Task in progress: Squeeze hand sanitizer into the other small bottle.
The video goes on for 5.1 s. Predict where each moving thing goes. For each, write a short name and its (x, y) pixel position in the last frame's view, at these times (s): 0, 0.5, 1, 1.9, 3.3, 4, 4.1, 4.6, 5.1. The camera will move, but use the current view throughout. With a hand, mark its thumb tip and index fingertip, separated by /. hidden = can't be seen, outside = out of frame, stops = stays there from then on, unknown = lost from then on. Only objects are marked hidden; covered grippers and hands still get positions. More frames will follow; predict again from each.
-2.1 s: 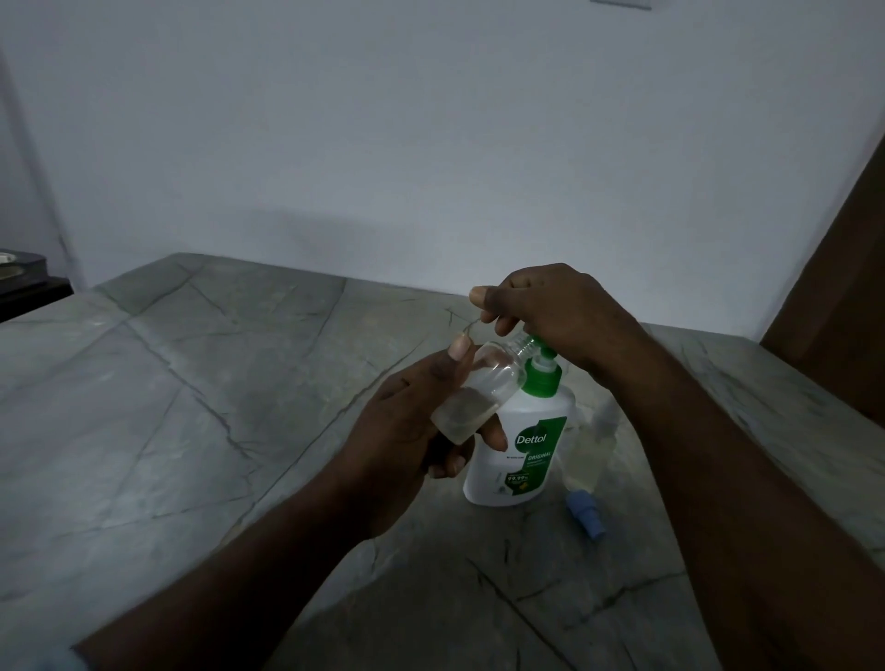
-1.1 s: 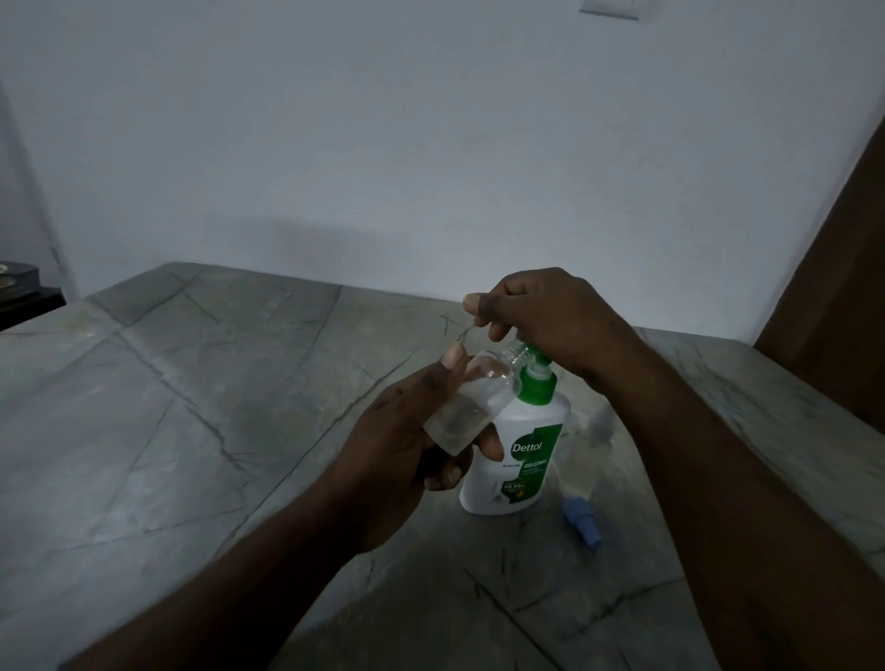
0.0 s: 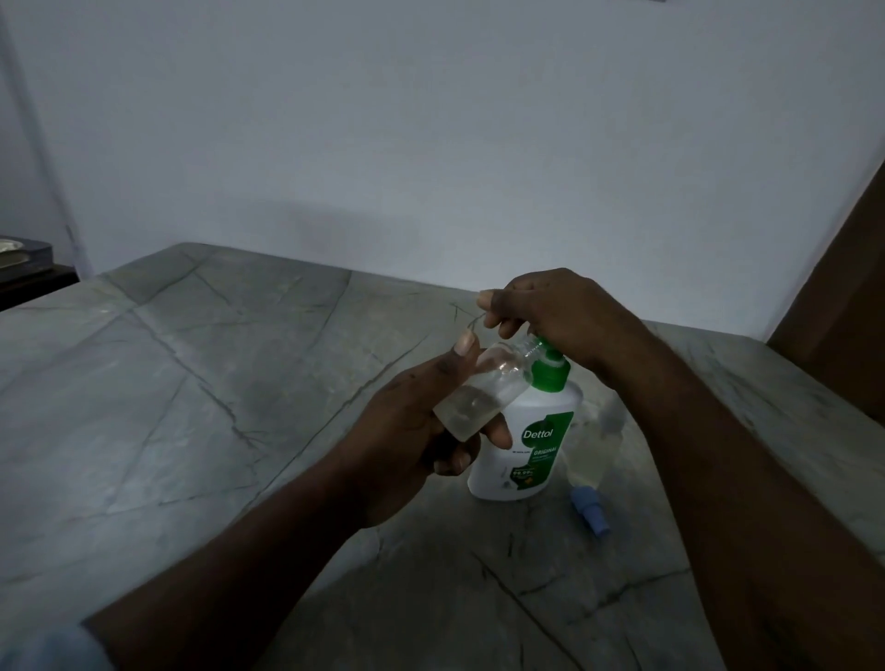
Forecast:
left hand: (466, 340)/(515, 360) (459, 340)/(512, 361) (462, 342)/(505, 382) (464, 345)/(502, 382) (464, 347)/(512, 370) (467, 344)/(511, 372) (467, 343)/(515, 367) (462, 344)/(510, 373) (463, 341)/(518, 364)
right hand: (480, 291)/(487, 322) (492, 262)/(512, 296) (482, 292)/(487, 328) (485, 292)/(489, 330) (488, 272)/(489, 314) (485, 277)/(489, 312) (491, 263)/(496, 296) (476, 292)/(483, 325) (489, 262)/(506, 296)

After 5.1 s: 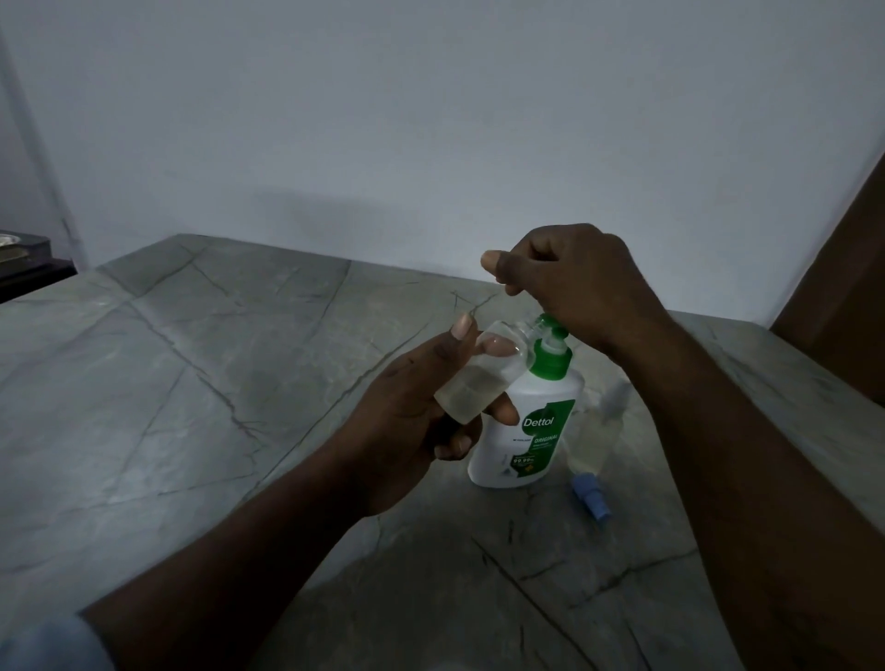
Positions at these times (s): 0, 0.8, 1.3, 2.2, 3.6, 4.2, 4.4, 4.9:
right hand: (488, 246)/(505, 281) (491, 251)/(506, 284) (482, 273)/(487, 304) (478, 280)/(488, 306) (486, 258)/(504, 287) (472, 285)/(492, 314) (476, 280)/(492, 316) (485, 250)/(510, 281)

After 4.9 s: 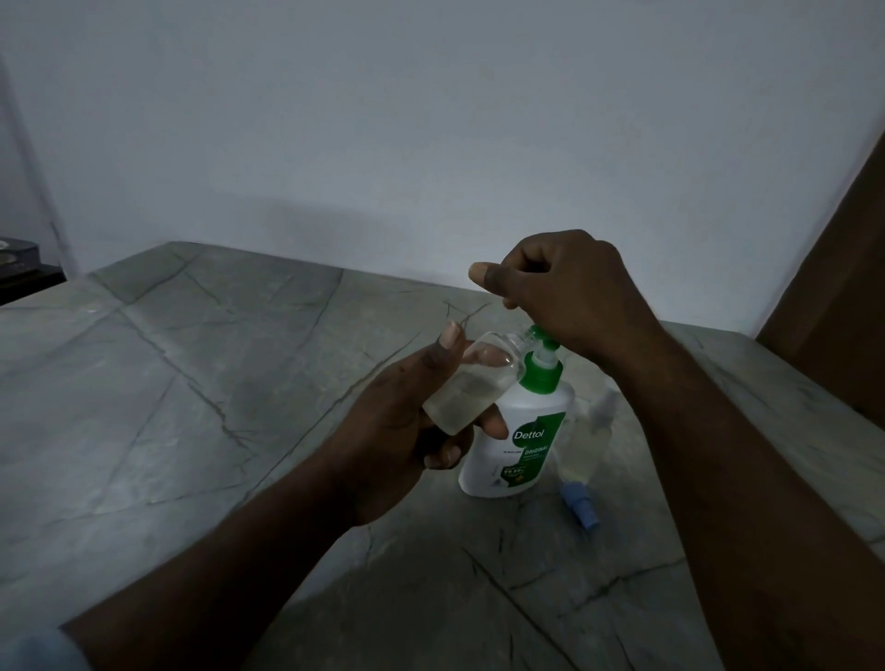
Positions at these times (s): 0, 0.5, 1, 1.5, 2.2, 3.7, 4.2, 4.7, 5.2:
right hand: (475, 261)/(500, 291) (463, 299)/(479, 328) (474, 270)/(493, 298) (461, 301)/(477, 322) (471, 283)/(487, 304) (475, 263)/(504, 291) (461, 294)/(478, 316) (475, 266)/(491, 296) (468, 292)/(477, 319)

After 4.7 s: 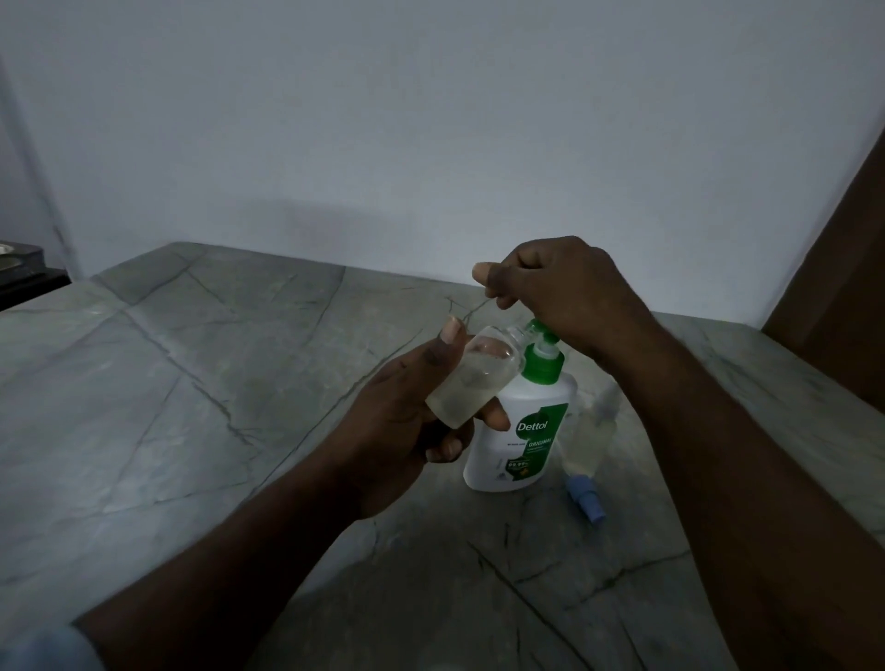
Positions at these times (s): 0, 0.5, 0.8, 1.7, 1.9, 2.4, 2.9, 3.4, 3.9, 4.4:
right hand: (476, 261)/(492, 290) (469, 287)/(479, 314) (481, 254)/(501, 286) (475, 266)/(497, 289) (465, 291)/(486, 309) (480, 261)/(504, 288) (462, 293)/(479, 317) (477, 264)/(492, 292) (469, 281)/(485, 307) (467, 287)/(483, 310)

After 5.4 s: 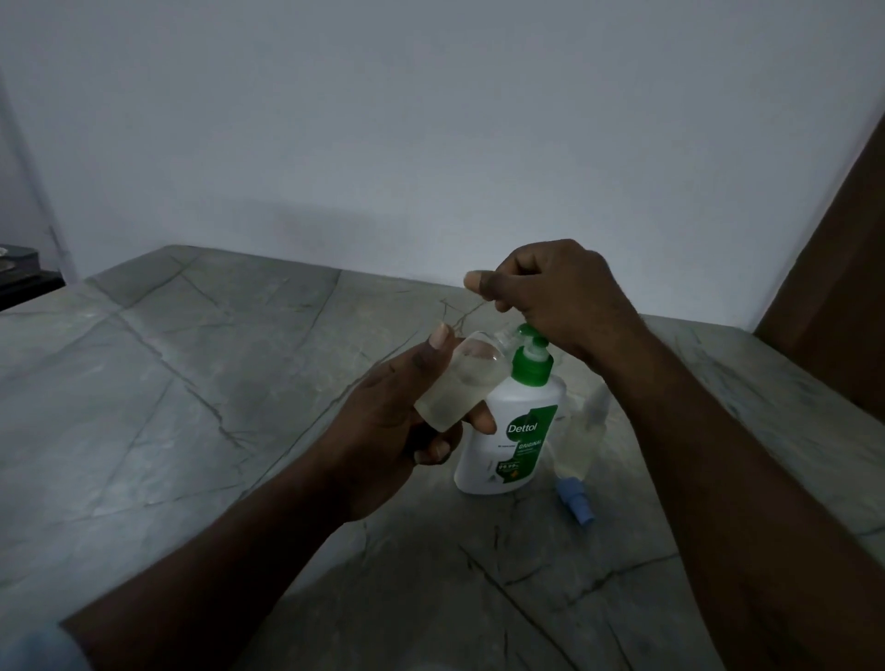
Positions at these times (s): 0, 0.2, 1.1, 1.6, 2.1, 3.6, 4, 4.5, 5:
right hand: (467, 271)/(493, 296) (463, 268)/(489, 293) (454, 295)/(485, 315) (469, 266)/(494, 293) (467, 271)/(494, 295) (468, 273)/(493, 295) (454, 299)/(477, 318) (465, 277)/(483, 300) (463, 277)/(484, 300)

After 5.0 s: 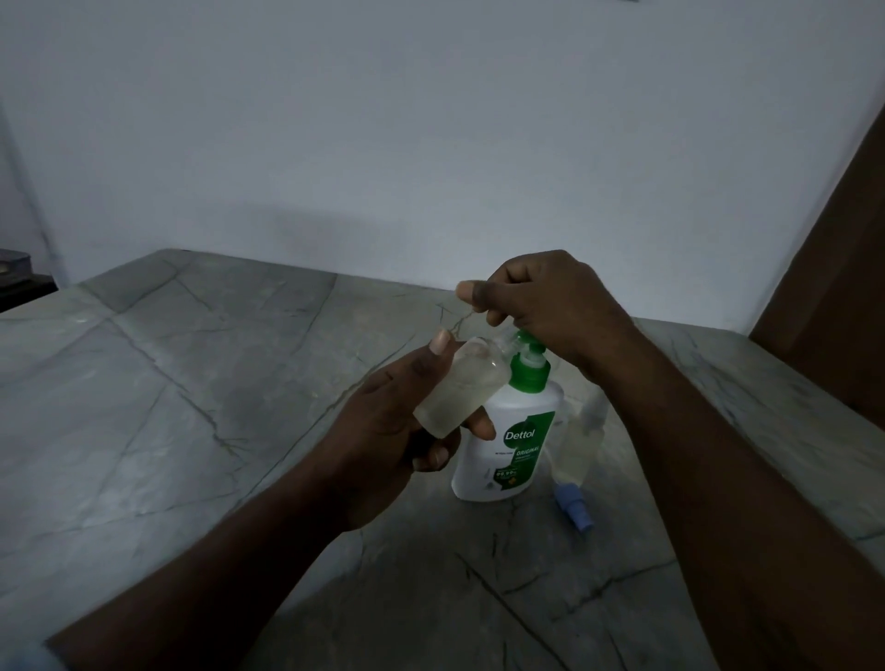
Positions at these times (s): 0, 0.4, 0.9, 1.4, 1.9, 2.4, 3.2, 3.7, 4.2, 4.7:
small clear plastic bottle: (462, 387) (461, 392) (460, 385) (460, 389) (461, 391) (463, 386) (465, 390) (444, 373) (459, 377) (462, 384)
left hand: (437, 341)/(495, 357) (442, 344)/(493, 358) (438, 340)/(496, 349) (439, 340)/(497, 353) (441, 343)/(496, 361) (440, 340)/(496, 350) (463, 357)/(499, 358) (462, 372)/(478, 348) (480, 384)/(484, 358) (486, 397)/(481, 370)
right hand: (459, 283)/(479, 306) (449, 302)/(472, 322) (458, 282)/(479, 303) (460, 283)/(482, 306) (450, 301)/(469, 324) (461, 285)/(474, 309) (459, 279)/(481, 304) (459, 279)/(480, 306) (458, 278)/(478, 304) (455, 294)/(472, 316)

